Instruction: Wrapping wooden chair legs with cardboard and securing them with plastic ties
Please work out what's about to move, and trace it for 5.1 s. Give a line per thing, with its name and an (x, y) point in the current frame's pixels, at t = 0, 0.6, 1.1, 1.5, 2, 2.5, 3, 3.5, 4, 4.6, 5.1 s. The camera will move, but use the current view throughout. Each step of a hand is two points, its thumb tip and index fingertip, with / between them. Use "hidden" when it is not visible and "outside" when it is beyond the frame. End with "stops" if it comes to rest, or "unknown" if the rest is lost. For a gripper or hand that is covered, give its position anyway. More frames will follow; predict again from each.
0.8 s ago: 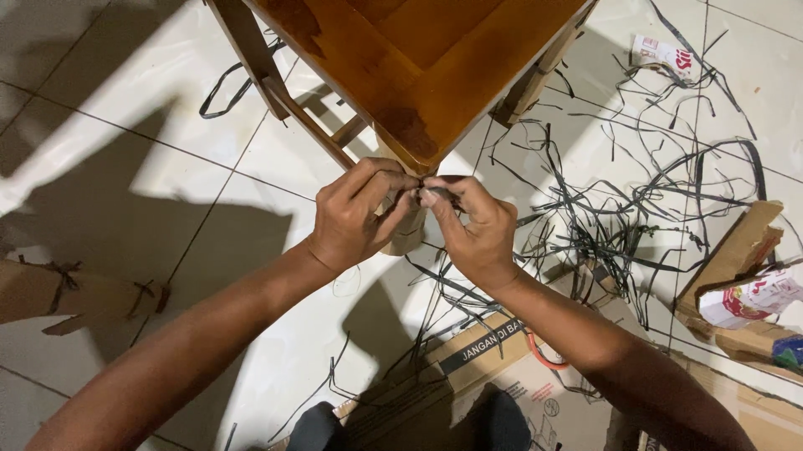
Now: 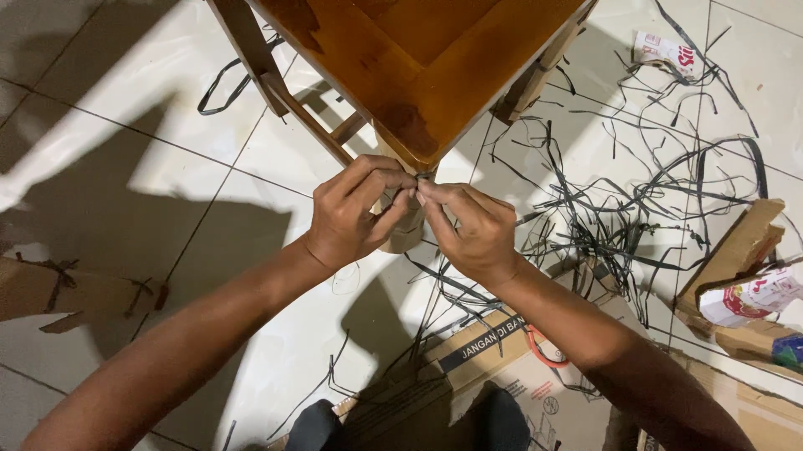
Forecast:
bunch of long black plastic strips: (462, 289) (462, 289) (462, 289) (462, 289) (462, 289) (462, 289) (462, 289) (462, 289) (462, 289) (462, 289) (482, 292)
left hand: (410, 184)/(412, 183) (406, 189)/(412, 185) (411, 187)/(409, 188) (407, 177)/(405, 180) (413, 178)/(409, 177) (410, 179)/(405, 182) (406, 180)/(406, 180) (422, 246)/(385, 186) (415, 237)/(370, 184) (418, 231)/(367, 187) (430, 271)/(410, 265)
right hand: (424, 188)/(417, 189) (420, 199)/(417, 189) (420, 196)/(420, 188) (438, 196)/(436, 194) (431, 210)/(436, 210) (424, 215)/(433, 230) (418, 237)/(425, 242) (396, 229)/(423, 188) (396, 221)/(411, 198) (437, 251)/(447, 226) (519, 319)/(516, 292)

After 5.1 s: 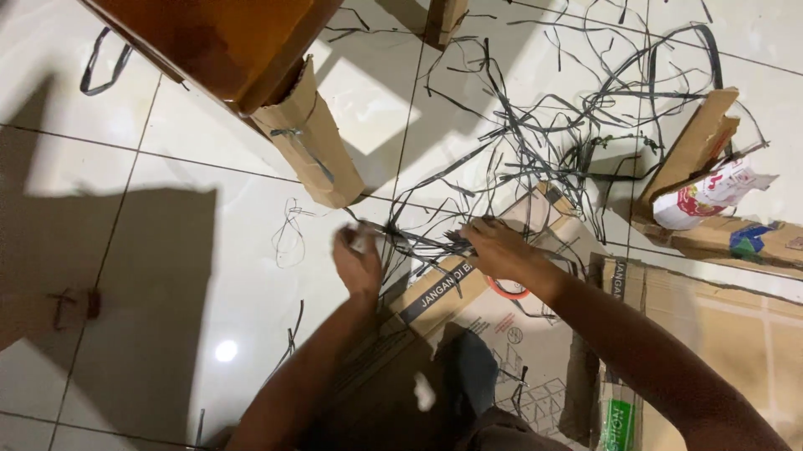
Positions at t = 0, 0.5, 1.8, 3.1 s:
bunch of long black plastic strips: (424, 242) (469, 235) (450, 224) (443, 219)
left hand: (372, 229)/(353, 226) (438, 275)/(437, 253) (428, 266)/(428, 241) (358, 222)/(375, 240)
right hand: (471, 261)/(466, 235) (524, 254)/(534, 234) (448, 244)/(452, 242) (483, 189)/(484, 200)

